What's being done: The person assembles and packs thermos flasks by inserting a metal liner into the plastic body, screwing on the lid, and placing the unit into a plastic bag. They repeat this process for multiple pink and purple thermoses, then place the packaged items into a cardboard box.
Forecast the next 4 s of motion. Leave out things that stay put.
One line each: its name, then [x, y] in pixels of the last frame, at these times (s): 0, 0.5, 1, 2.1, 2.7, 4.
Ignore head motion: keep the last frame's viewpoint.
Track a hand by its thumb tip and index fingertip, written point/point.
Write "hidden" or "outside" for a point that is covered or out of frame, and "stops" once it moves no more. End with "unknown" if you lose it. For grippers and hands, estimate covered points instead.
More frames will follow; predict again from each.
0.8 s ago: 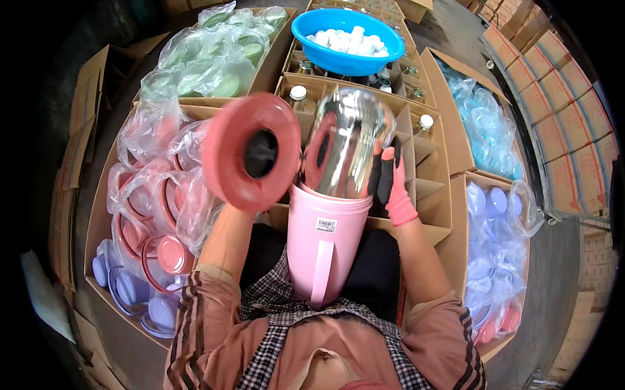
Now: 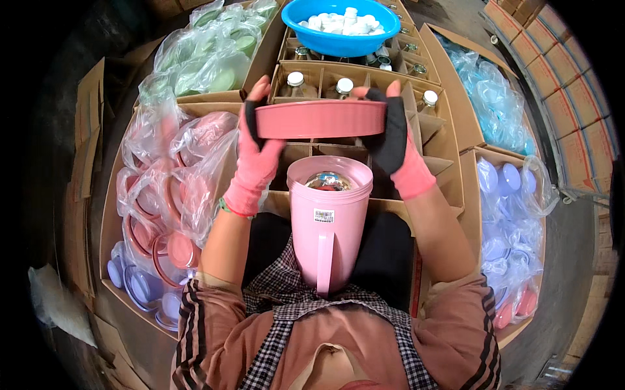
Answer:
pink thermos body with handle: [328, 226] [328, 226] [328, 241] [323, 246] [323, 251] [324, 245]
dark pink screw-on thermos base: [320, 119] [331, 171] [330, 176] [323, 184] [325, 188] [320, 190]
left hand: [287, 125]/[261, 84] [294, 171]/[296, 148] [302, 213]/[299, 169] [297, 163]/[304, 161] [297, 229]/[296, 183] [280, 173]/[286, 172]
right hand: [399, 82]/[356, 92] [373, 152]/[356, 147] [356, 212]/[365, 175] [351, 156]/[341, 162] [350, 225]/[351, 189] [370, 180]/[356, 173]

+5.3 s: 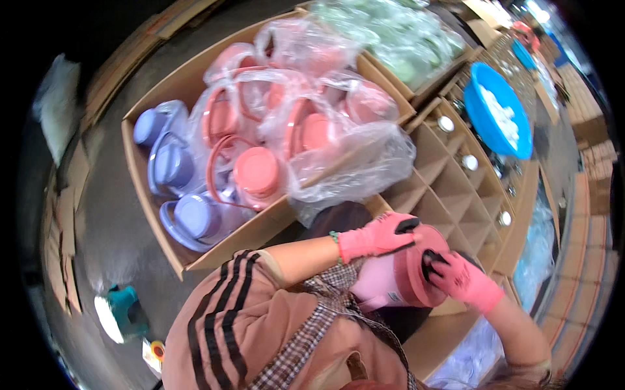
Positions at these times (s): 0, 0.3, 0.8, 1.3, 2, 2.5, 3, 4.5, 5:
pink thermos body with handle: [383, 280] [383, 280] [397, 283] [414, 308] [414, 308] [414, 308] [404, 298] [119, 101] [148, 90]
dark pink screw-on thermos base: [422, 265] [423, 264] [431, 265] [438, 276] [438, 276] [438, 276] [436, 264] [92, 113] hidden
clear plastic bag: [353, 171] [353, 171] [362, 170] [410, 263] [409, 204] [403, 206] [425, 206] [137, 74] [150, 85]
left hand: [417, 238]/[415, 225] [416, 236]/[415, 225] [356, 171]/[353, 163] [403, 220]/[414, 200] [357, 249]/[360, 231] [353, 303]/[357, 287] [396, 281]/[394, 258] [163, 112]/[181, 106] [195, 112]/[195, 101]
right hand: [440, 286]/[435, 277] [425, 251]/[422, 256] [457, 255]/[435, 262] [388, 366]/[381, 359] [420, 299]/[427, 283] [409, 283]/[411, 269] [419, 281]/[427, 268] [236, 19]/[247, 36] outside/[237, 5]

